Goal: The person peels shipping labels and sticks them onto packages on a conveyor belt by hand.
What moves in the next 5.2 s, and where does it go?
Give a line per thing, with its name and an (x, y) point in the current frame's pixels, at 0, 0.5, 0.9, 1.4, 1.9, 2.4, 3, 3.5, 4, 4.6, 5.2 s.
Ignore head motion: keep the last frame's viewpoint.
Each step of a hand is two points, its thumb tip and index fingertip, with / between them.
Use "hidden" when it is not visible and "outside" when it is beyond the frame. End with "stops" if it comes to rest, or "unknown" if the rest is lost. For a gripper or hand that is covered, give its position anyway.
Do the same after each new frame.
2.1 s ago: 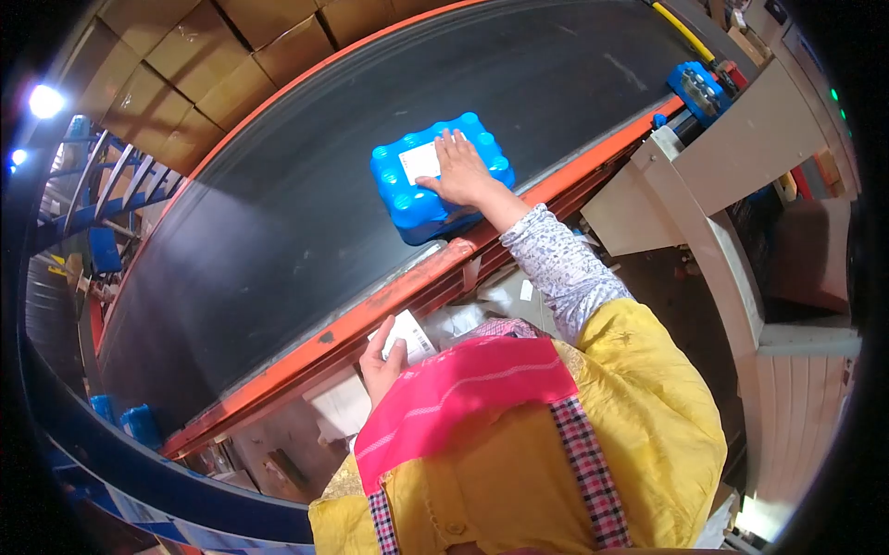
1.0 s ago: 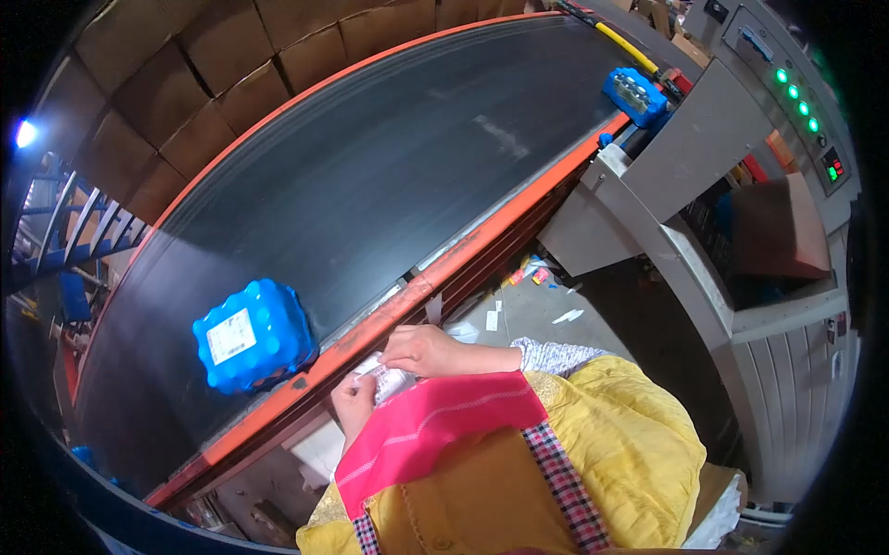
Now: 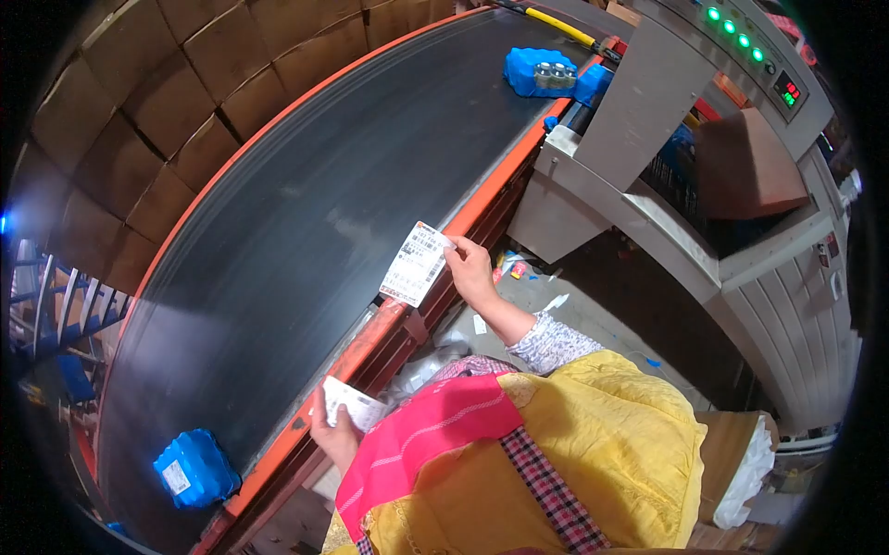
strip of white shipping labels: (353, 405) (379, 398) (385, 396) (383, 393) (373, 398) (367, 399) (362, 408) (381, 411) (326, 388) (364, 340) (410, 294)
white shipping label: (417, 264) (428, 260) (448, 255) (461, 209) (425, 140) (383, 193) (305, 279) (232, 399) stops
white shipping label: hidden hidden hidden hidden hidden hidden hidden hidden (349, 363) (428, 228) (442, 212)
left hand: (341, 407)/(318, 385) (365, 399)/(353, 376) (374, 396)/(362, 373) (374, 396)/(362, 375) (365, 402)/(350, 384) (360, 403)/(346, 386) (353, 412)/(338, 395) (366, 407)/(350, 386) (314, 405)/(315, 400) (362, 340)/(352, 334) (410, 300)/(401, 286)
right hand: (446, 248)/(442, 240) (461, 246)/(457, 237) (482, 244)/(480, 235) (484, 208)/(489, 196) (440, 142)/(452, 130) (337, 238)/(346, 199) (298, 348)/(290, 300) (375, 401)/(364, 395) (395, 321)/(385, 320) (454, 211)/(447, 207) (467, 206)/(464, 203)

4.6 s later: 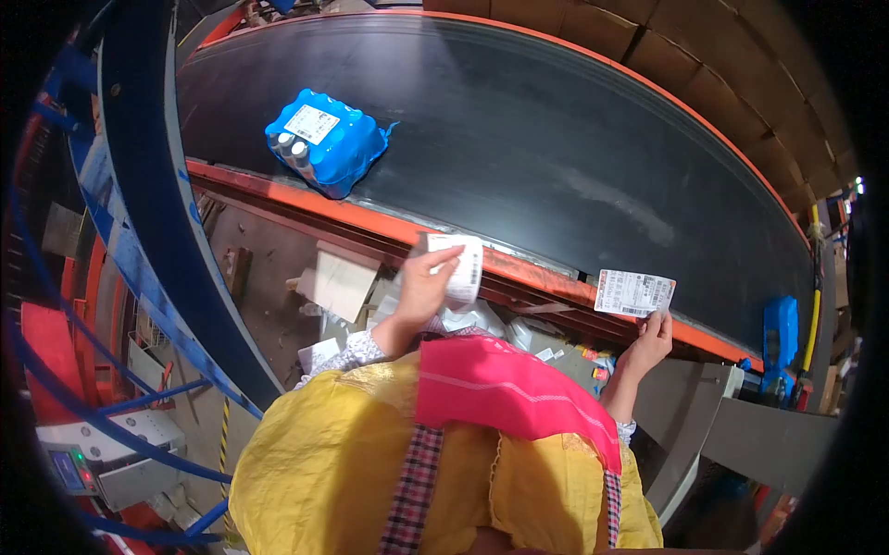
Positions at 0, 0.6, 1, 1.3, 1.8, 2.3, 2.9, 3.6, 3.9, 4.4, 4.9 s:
strip of white shipping labels: (458, 265) (536, 295) (531, 297) (530, 295) (531, 295) (524, 293) (516, 300) (542, 326) (527, 293) (558, 285) (549, 316)
white shipping label: (635, 294) (646, 294) (657, 303) (685, 301) (723, 266) (683, 248) (629, 230) (565, 232) (565, 232) hidden hidden
white shipping label: hidden hidden hidden hidden hidden hidden hidden hidden (571, 308) (626, 407) (618, 401)
left hand: (457, 262)/(460, 245) (530, 297)/(542, 279) (525, 295)/(535, 279) (526, 293)/(534, 279) (526, 293)/(533, 277) (518, 290)/(526, 274) (512, 290)/(520, 274) (542, 312)/(541, 315) (523, 247)/(525, 242) (566, 276)/(577, 261) (557, 305)/(573, 294)
right hand: (658, 313)/(658, 302) (656, 319)/(657, 314) (659, 320)/(662, 316) (683, 317)/(690, 315) (720, 278)/(727, 281) (651, 229)/(675, 231) (589, 242)/(622, 235) (558, 332)/(561, 328) (617, 373)/(624, 368) (628, 422)/(633, 417) (622, 418)/(627, 413)

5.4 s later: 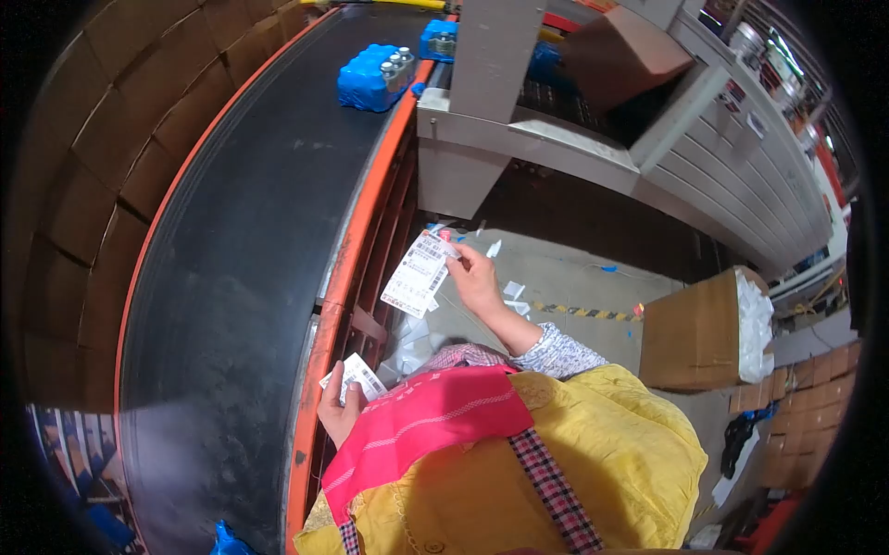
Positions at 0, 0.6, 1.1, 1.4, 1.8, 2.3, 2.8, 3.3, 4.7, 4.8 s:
strip of white shipping labels: (357, 377) (336, 360) (328, 358) (326, 360) (330, 373) (335, 380) (345, 345) (348, 295) (359, 270) (358, 269)
white shipping label: (420, 273) (358, 170) (318, 129) (299, 168) (269, 229) (250, 313) (244, 350) (244, 350) hidden hidden
white shipping label: hidden hidden hidden hidden hidden hidden hidden (328, 283) (382, 173) (383, 169)
left hand: (353, 385)/(340, 365) (332, 365)/(318, 350) (325, 364)/(309, 351) (322, 364)/(307, 353) (324, 378)/(310, 364) (324, 386)/(312, 371) (350, 344)/(310, 328) (301, 305)/(311, 301) (354, 273)/(342, 261) (354, 272)/(342, 261)
right hand: (447, 260)/(447, 246) (378, 163)/(382, 150) (327, 134)/(343, 105) (278, 211)/(282, 177) (268, 252)/(275, 208) (281, 359)/(261, 313) (351, 334)/(341, 336) (363, 235)/(356, 232) (402, 185)/(398, 182) (402, 183)/(399, 179)

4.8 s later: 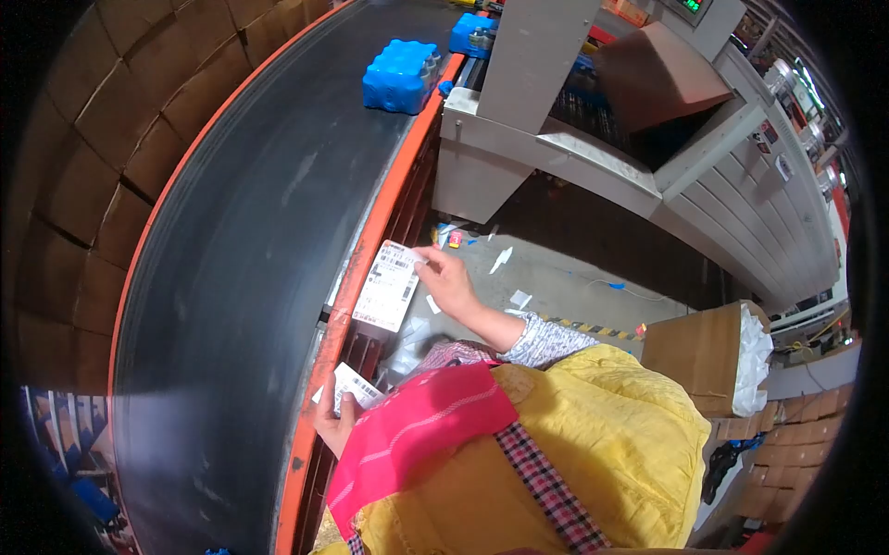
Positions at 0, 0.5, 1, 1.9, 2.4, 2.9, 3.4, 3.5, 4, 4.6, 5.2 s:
strip of white shipping labels: (351, 388) (347, 381) (340, 381) (340, 379) (352, 371) (314, 384) (282, 430) (289, 420) (320, 385) (319, 382) (311, 379)
white shipping label: (389, 286) (373, 163) (336, 120) (268, 245) (172, 517) (172, 517) (172, 517) (172, 517) (172, 517) hidden hidden
white shipping label: hidden hidden hidden hidden hidden (291, 390) (352, 224) (350, 230) (346, 212) (380, 138) (330, 72)
left hand: (347, 394)/(331, 374) (345, 390)/(329, 373) (336, 388)/(318, 372) (339, 385)/(322, 370) (347, 371)/(294, 357) (297, 396)/(310, 376) (288, 433)/(262, 434) (286, 429)/(263, 426) (315, 398)/(291, 373) (313, 389)/(303, 369) (306, 387)/(295, 370)
right hand: (416, 267)/(411, 257) (400, 163)/(404, 147) (355, 126)/(366, 100) (278, 302)/(266, 254) (348, 359)/(330, 361) (339, 313)/(325, 318) (386, 185)/(374, 182) (388, 196)/(380, 189) (379, 197)/(370, 192) (404, 139)/(410, 123) (345, 78)/(357, 55)

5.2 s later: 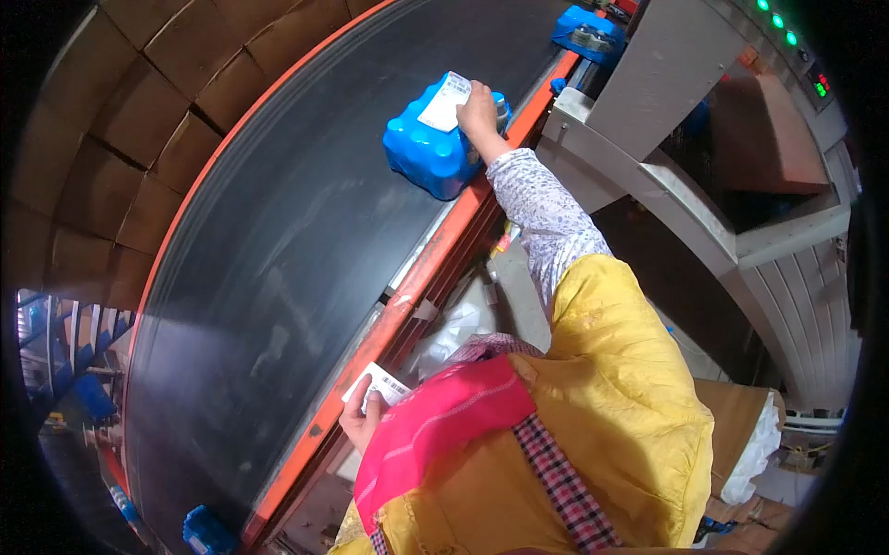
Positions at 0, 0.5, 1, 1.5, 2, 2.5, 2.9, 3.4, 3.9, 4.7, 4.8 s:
strip of white shipping labels: (379, 387) (379, 387) (384, 395) (423, 412) (407, 375) (373, 369) (410, 386) (436, 409) (422, 402) (402, 372) (401, 371)
white shipping label: (446, 103) (400, 164) (343, 261) (313, 402) hidden hidden hidden hidden hidden hidden hidden
white shipping label: hidden hidden hidden hidden (447, 444) (621, 448) (630, 477) (598, 441) (538, 323) (442, 105) (426, 123)
left hand: (373, 393)/(367, 377) (371, 394)/(367, 377) (372, 400)/(367, 381) (399, 391)/(397, 365) (339, 368)/(356, 357) (344, 361)/(327, 338) (396, 381)/(391, 350) (422, 406)/(427, 376) (416, 406)/(408, 379) (394, 376)/(381, 355) (391, 378)/(378, 358)
right hand: (458, 104)/(473, 83) (358, 220)/(365, 175) (325, 319)/(314, 267) (421, 415)/(412, 403) (497, 427)/(490, 421) (602, 357)/(602, 337) (619, 376)/(622, 354) (591, 354)/(600, 332) (553, 292)/(564, 270) (454, 110)/(469, 74) (423, 140)/(433, 103)

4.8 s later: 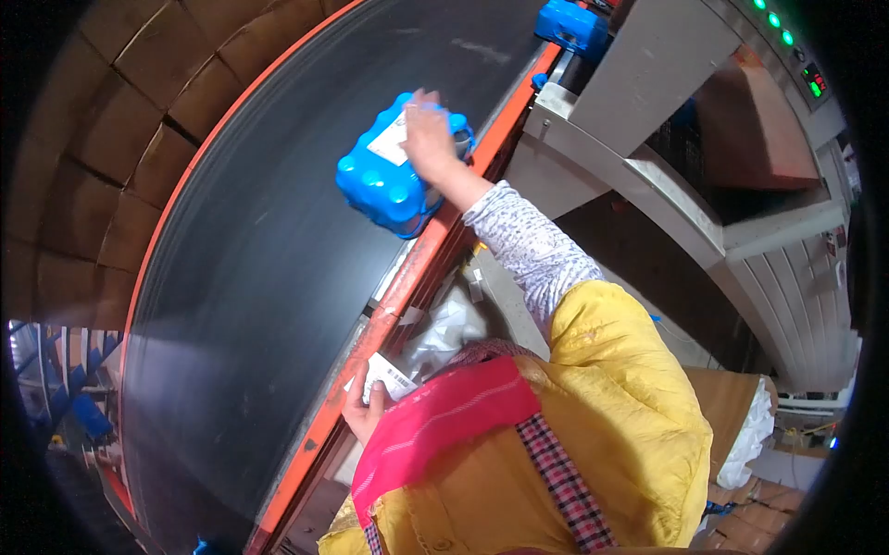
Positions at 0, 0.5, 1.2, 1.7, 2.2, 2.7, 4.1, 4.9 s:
strip of white shipping labels: (385, 377) (386, 408) (443, 423) (428, 388) (404, 403) (410, 407) (354, 475) (305, 422)
white shipping label: (396, 137) (341, 240) (327, 432) hidden hidden hidden hidden hidden
white shipping label: hidden hidden hidden (432, 402) (564, 386) (513, 343) (470, 207) (382, 146)
left hand: (376, 384)/(363, 366) (374, 410)/(367, 388) (433, 401)/(433, 374) (381, 379)/(372, 359) (365, 400)/(340, 370) (400, 413)/(390, 384) (337, 522)/(370, 486) (275, 432)/(261, 419)
right hand: (396, 149)/(405, 111) (326, 262)/(341, 208) (449, 424)/(448, 414) (532, 443)/(528, 434) (604, 381)/(605, 363) (555, 339)/(557, 321) (500, 198)/(504, 183) (373, 165)/(379, 128)

